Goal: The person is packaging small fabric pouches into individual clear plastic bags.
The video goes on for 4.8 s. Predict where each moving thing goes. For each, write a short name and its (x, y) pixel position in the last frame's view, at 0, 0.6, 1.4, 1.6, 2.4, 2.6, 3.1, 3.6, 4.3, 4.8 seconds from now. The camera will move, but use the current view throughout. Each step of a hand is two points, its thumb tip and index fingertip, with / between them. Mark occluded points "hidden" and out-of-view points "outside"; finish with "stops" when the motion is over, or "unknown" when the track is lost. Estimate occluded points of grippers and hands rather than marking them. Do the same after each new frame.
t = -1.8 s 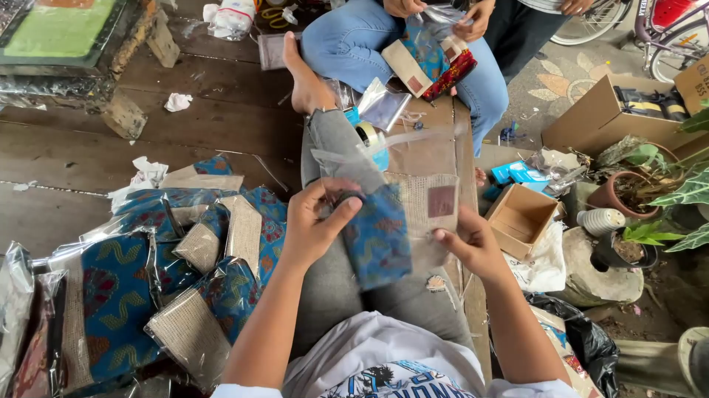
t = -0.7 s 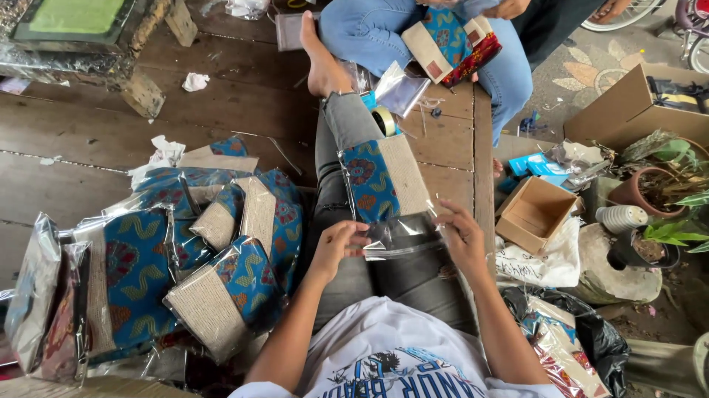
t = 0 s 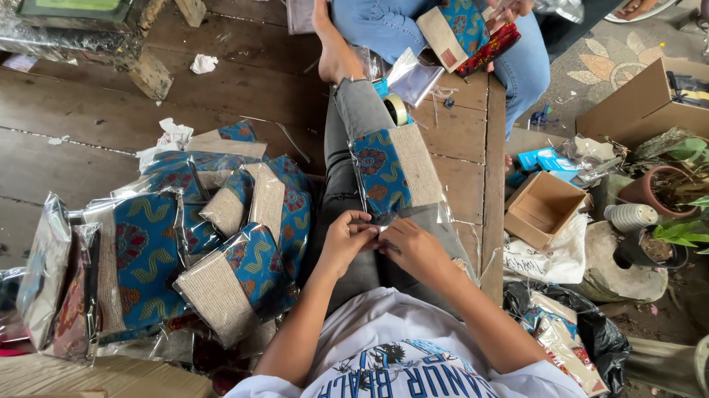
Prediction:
left hand: (377, 231)/(372, 220) (378, 230)/(376, 215) (383, 231)/(387, 216) (381, 229)/(386, 215) (377, 224)/(379, 204) (376, 226)/(379, 204) (374, 225)/(381, 202) (353, 216)/(367, 199) (360, 213)/(363, 204) (371, 212)/(371, 209)
right hand: (388, 245)/(382, 240) (386, 247)/(383, 241) (391, 246)/(386, 239) (391, 250)/(385, 240) (504, 230)/(506, 228) (564, 237)/(568, 239) (459, 219)/(461, 210) (435, 233)/(433, 232) (431, 228)/(431, 225) (451, 205)/(444, 209)

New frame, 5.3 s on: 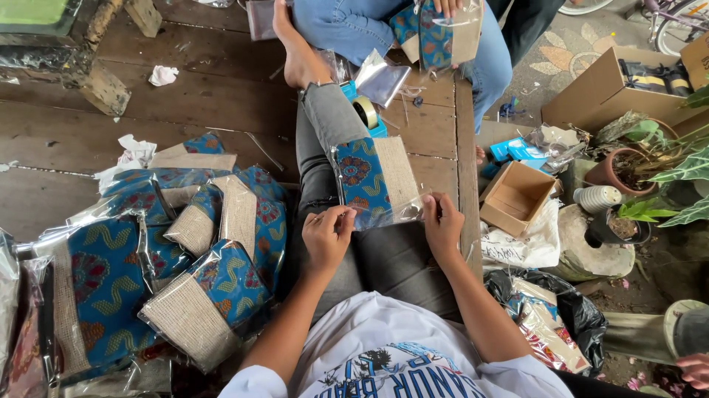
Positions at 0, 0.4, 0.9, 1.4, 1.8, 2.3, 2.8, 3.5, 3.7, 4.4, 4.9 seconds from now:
blue batik and burlap pouch in clear bag: (376, 181) (377, 184) (378, 183) (374, 184) (378, 178) (208, 252) (225, 254) stops
blue batik and burlap pouch in clear bag: hidden hidden hidden (403, 159) (403, 159) (403, 159) (411, 171) (437, 188) (438, 155) (388, 220) (392, 132)
left hand: (352, 208)/(350, 210) (350, 207)/(345, 218) (353, 205)/(345, 204) (355, 212)/(353, 215) (338, 204)/(344, 210) (337, 203)/(346, 204) (344, 213)/(353, 212) (353, 208)/(358, 206) (363, 193)/(361, 186) (388, 195)/(381, 175) (364, 147)/(360, 142)
right hand: (429, 195)/(426, 199) (424, 192)/(428, 197) (416, 194)/(430, 195) (408, 199)/(406, 198) (405, 167)/(403, 161) (263, 231)/(240, 210) (412, 203)/(406, 195) (441, 189)/(447, 180) (446, 175)/(453, 172) (452, 192)/(451, 173) (442, 161)/(441, 153)

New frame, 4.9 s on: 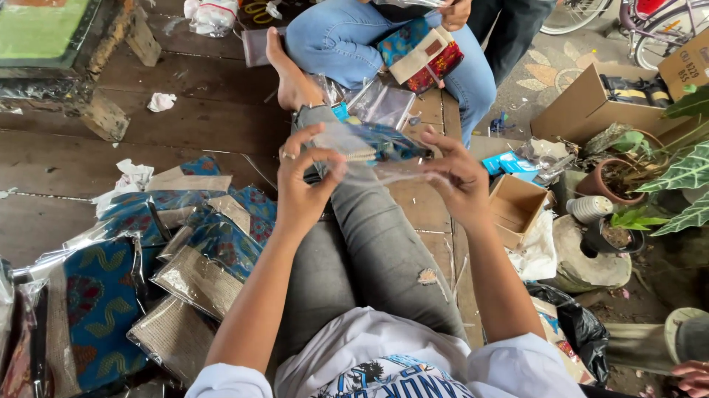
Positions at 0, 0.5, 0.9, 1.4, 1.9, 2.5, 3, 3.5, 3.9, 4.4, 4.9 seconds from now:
blue batik and burlap pouch in clear bag: (371, 148) (358, 182) (356, 183) (356, 184) (349, 187) (353, 185) stops
thin adhesive backing strip: hidden hidden hidden hidden hidden hidden (476, 232) (431, 231) hidden hidden hidden
left hand: (345, 162)/(341, 158) (334, 227)/(338, 218) (341, 234)/(323, 215) (345, 249)/(329, 220) (347, 250)/(335, 224) (345, 252)/(337, 235) (344, 258)/(343, 240) (327, 250)/(327, 230) (345, 237)/(346, 231) (326, 230)/(334, 224) (320, 218)/(323, 215)
right hand: (418, 174)/(417, 166) (406, 246)/(397, 223) (413, 209)/(414, 204) (363, 250)/(365, 249) (351, 256)/(356, 254) (381, 262)/(385, 259) (516, 232)/(520, 234) (447, 235)/(451, 233) (408, 227)/(401, 222) (407, 243)/(398, 235) (398, 230)/(392, 227)

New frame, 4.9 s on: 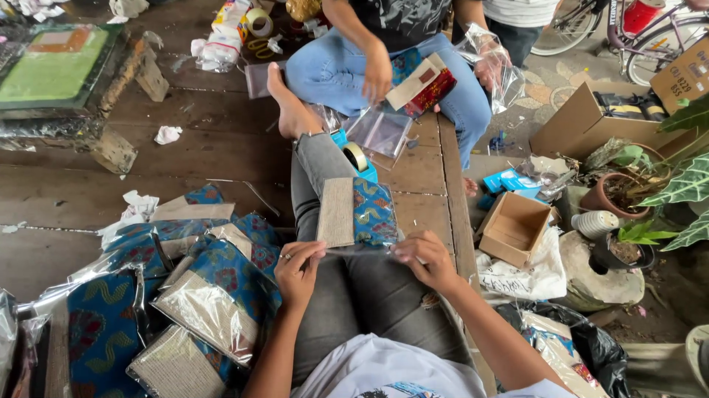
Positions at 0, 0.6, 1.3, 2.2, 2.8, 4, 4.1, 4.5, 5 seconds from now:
blue batik and burlap pouch in clear bag: (358, 213) (365, 213) (366, 218) (364, 222) (369, 227) (368, 233) stops
left hand: (322, 247)/(325, 244) (337, 241)/(334, 241) (342, 244)/(335, 248) (346, 251)/(340, 258) (345, 257)/(342, 258) (348, 270)/(353, 269) (350, 267)/(355, 264) (357, 266)/(359, 263) (357, 268)/(356, 269)
right hand: (399, 257)/(394, 254) (415, 227)/(408, 230) (413, 224)/(413, 226) (401, 231)/(410, 232) (412, 237)/(409, 226) (556, 159)/(541, 133) (593, 164)/(585, 132) (418, 236)/(399, 238) (409, 243)/(410, 236)

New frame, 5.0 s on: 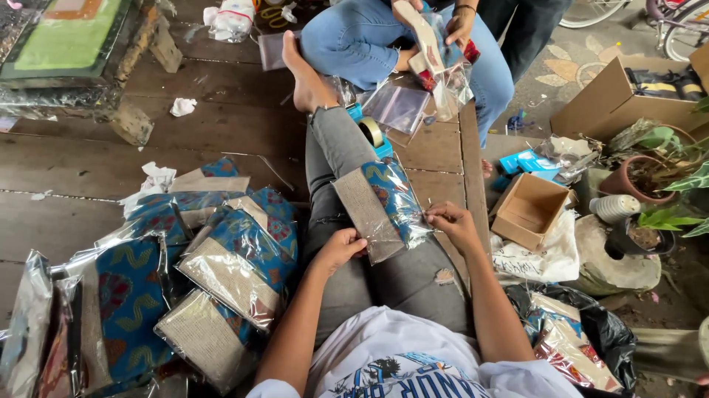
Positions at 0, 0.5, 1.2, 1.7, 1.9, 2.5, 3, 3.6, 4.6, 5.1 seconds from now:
blue batik and burlap pouch in clear bag: (381, 209) (379, 208) (387, 192) (177, 266) (150, 320) stops
blue batik and burlap pouch in clear bag: hidden hidden hidden hidden hidden hidden (339, 123) (350, 133) (359, 197) (370, 259)
left hand: (371, 243)/(370, 244) (367, 240)/(366, 243) (353, 224)/(364, 230) (348, 232)/(358, 232) (342, 232)/(354, 230) (345, 240)/(356, 237) (346, 242)/(358, 239) (349, 243)/(360, 240) (385, 249)/(329, 186) (362, 250)/(359, 224)
right hand: (424, 220)/(426, 213) (419, 214)/(418, 214) (408, 179)/(416, 180) (261, 242)/(244, 247) (279, 251)/(270, 224) (390, 148)/(413, 131) (371, 162)/(356, 129) (346, 170)/(354, 151) (382, 243)/(352, 218) (423, 216)/(415, 200)

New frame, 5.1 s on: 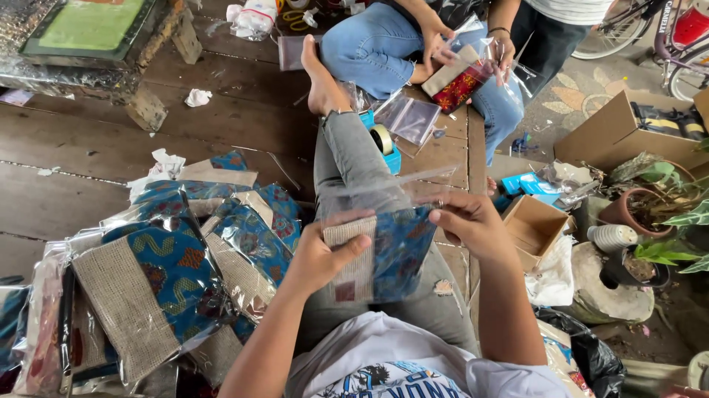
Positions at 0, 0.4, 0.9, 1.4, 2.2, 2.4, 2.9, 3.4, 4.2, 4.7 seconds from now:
blue batik and burlap pouch in clear bag: (377, 254) (402, 156) (388, 184) stops
left hand: (370, 244)/(369, 218) (373, 195)/(373, 196) (353, 224)/(341, 217) (364, 244)/(362, 235) (360, 236)/(364, 240) (362, 237)/(366, 240) (364, 239)/(366, 241) (358, 239)/(361, 240) (365, 235)/(364, 233) (356, 227)/(360, 225)
right hand: (432, 217)/(425, 201) (449, 193)/(443, 191) (430, 219)/(436, 203) (423, 219)/(426, 202) (372, 254)/(365, 247) (372, 255)/(366, 249) (369, 260)/(370, 256) (500, 251)/(503, 249) (435, 237)/(429, 227) (430, 225)/(427, 225)

